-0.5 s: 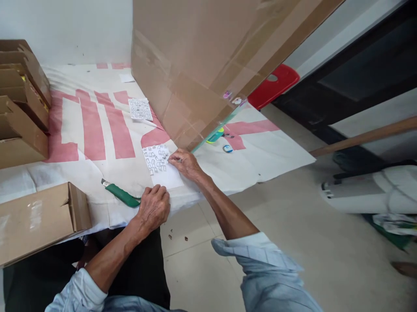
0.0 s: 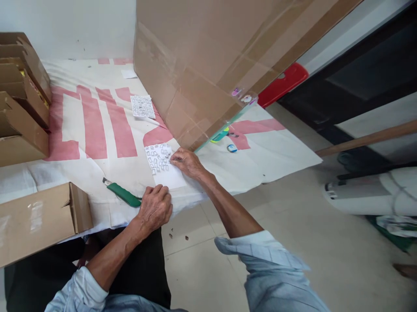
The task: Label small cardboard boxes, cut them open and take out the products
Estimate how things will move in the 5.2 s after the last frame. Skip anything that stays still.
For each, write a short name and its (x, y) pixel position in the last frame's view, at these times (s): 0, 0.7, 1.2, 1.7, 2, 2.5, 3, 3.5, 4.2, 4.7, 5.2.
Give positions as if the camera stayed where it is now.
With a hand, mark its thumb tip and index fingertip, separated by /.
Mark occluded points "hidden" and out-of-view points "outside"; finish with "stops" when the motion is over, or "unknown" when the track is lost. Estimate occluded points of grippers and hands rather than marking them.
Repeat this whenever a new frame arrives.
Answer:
small cardboard box: (42, 222) (42, 222) (42, 222) (42, 222) (42, 222) (42, 222) (42, 222) (51, 229) (61, 229) stops
green utility knife: (123, 193) (123, 193) (123, 193) (123, 193) (123, 193) (123, 193) (123, 193) (125, 193) (9, 252) outside (54, 226)
small dark pen: (176, 159) (174, 160) (175, 162) (172, 158) (193, 156) hidden hidden hidden hidden hidden hidden
left hand: (171, 203)/(168, 204) (170, 204)/(168, 205) (170, 204)/(168, 205) (170, 204)/(168, 205) (169, 203)/(167, 203) (166, 208)/(165, 208) outside outside (6, 293)/outside stops
right hand: (171, 162)/(170, 163) (171, 163)/(171, 161) (170, 162)/(170, 166) (170, 160)/(168, 163) (187, 157)/(181, 157) (173, 189)/(165, 185) (135, 201)/(133, 195) (125, 203)/(126, 198) outside/(30, 247) outside/(25, 243) (58, 223)/(77, 214)

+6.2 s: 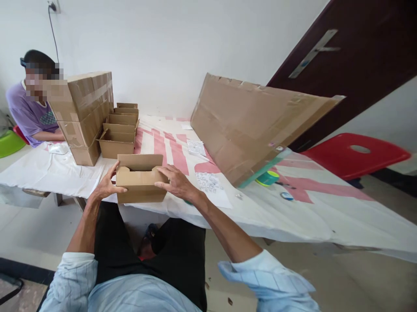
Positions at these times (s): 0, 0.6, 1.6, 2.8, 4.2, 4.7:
left hand: (127, 191)/(120, 161) (128, 192)/(123, 163) (119, 174)/(116, 163) (118, 178)/(119, 167) (133, 196)/(128, 170) unknown
right hand: (157, 181)/(155, 171) (163, 202)/(156, 196) (155, 174)/(156, 174) (170, 173)/(167, 177) (156, 183)/(148, 178) (151, 182)/(145, 171)

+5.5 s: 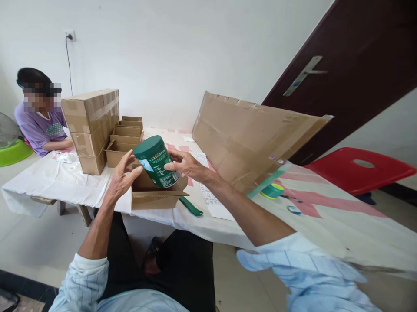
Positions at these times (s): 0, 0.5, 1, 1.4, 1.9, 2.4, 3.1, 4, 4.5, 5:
green canister: (156, 162) (159, 163) (149, 152) (146, 159) (146, 157) (159, 140) (149, 150) (109, 144) (124, 162) (129, 157)
left hand: (141, 168)/(133, 150) (161, 174)/(132, 139) (143, 155)/(133, 134) (139, 161)/(136, 144) (139, 158)/(136, 141) (143, 145)/(136, 115) (154, 165)/(134, 125) (118, 160)/(103, 137) (129, 173)/(118, 157) (134, 167)/(124, 151)
right hand: (162, 167)/(155, 156) (170, 160)/(162, 147) (157, 151)/(158, 135) (153, 157)/(151, 145) (155, 153)/(153, 141) (170, 140)/(176, 116) (157, 152)/(167, 131) (159, 193)/(155, 184) (161, 197)/(160, 197) (164, 201)/(163, 199)

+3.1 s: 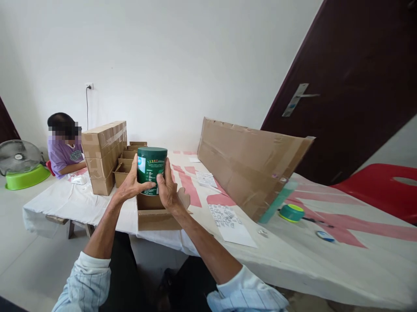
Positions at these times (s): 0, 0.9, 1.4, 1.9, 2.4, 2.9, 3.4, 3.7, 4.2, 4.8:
small cardboard box: (160, 213) (160, 201) (164, 201) (165, 205) (166, 210) (167, 213) (165, 204) (164, 201) (164, 200) (164, 205)
green canister: (151, 171) (120, 166) (133, 183) (138, 178) (139, 171) (141, 167) stops
left hand: (157, 184)/(140, 150) (127, 180)/(115, 160) (138, 193)/(127, 178) (142, 187)/(133, 172) (143, 179)/(135, 166) (145, 175)/(136, 165) (142, 176)/(135, 169) (137, 193)/(136, 187) (150, 219)/(145, 192) (150, 221)/(143, 195)
right hand: (159, 172)/(168, 155) (165, 212)/(162, 203) (168, 216)/(167, 217) (171, 221)/(170, 219) (171, 224)/(171, 218) (172, 224)/(170, 217) (171, 219)/(169, 217) (169, 215)/(168, 217) (187, 198)/(180, 197) (194, 228)/(191, 222)

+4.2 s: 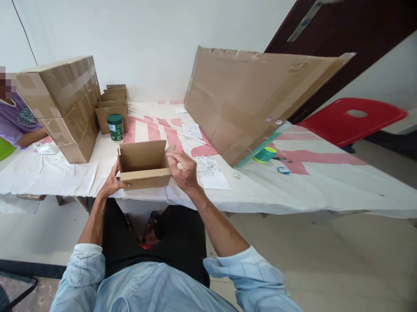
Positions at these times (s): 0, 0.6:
right hand: (169, 158)/(161, 157) (175, 182)/(172, 177)

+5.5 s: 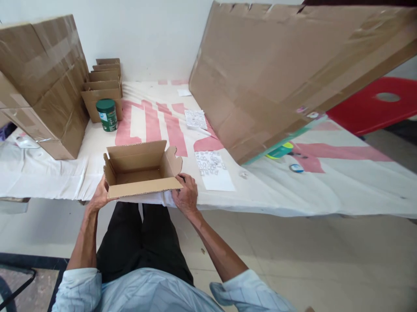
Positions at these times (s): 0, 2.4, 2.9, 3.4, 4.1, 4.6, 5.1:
small cardboard box: (140, 172) (137, 180) (116, 152) (101, 131) (98, 126) (97, 122) (95, 118)
green utility knife: hidden (186, 185) hidden hidden (172, 175) (169, 172) (168, 171)
right hand: (177, 187)/(173, 176) (160, 191)/(159, 179) unknown

